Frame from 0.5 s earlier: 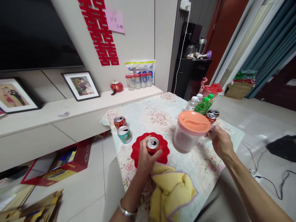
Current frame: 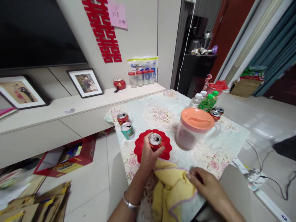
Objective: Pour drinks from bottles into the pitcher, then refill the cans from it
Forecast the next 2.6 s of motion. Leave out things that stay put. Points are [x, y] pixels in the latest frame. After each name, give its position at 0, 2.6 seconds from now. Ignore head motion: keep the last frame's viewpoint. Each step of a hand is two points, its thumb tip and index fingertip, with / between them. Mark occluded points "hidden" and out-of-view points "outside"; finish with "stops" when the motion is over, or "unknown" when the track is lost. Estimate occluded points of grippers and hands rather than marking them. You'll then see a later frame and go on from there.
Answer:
yellow towel with purple trim: [173, 189] [165, 162]
right hand: [187, 175]/[194, 182] [165, 136]/[162, 135]

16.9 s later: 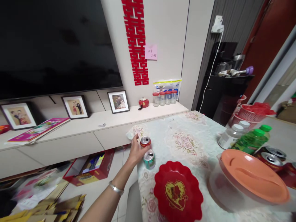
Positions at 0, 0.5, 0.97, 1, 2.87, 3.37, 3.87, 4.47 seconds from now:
clear pitcher with orange lid: [245, 182] [245, 182] [245, 182] [245, 182] hidden hidden [214, 173] [212, 172]
red drink can: [146, 144] [146, 135] [177, 176] [178, 176] [180, 176] stops
left hand: [148, 146]/[139, 135] [152, 138]/[146, 129] [183, 183]/[176, 164] [183, 183]/[176, 164] [184, 186]/[177, 163] stops

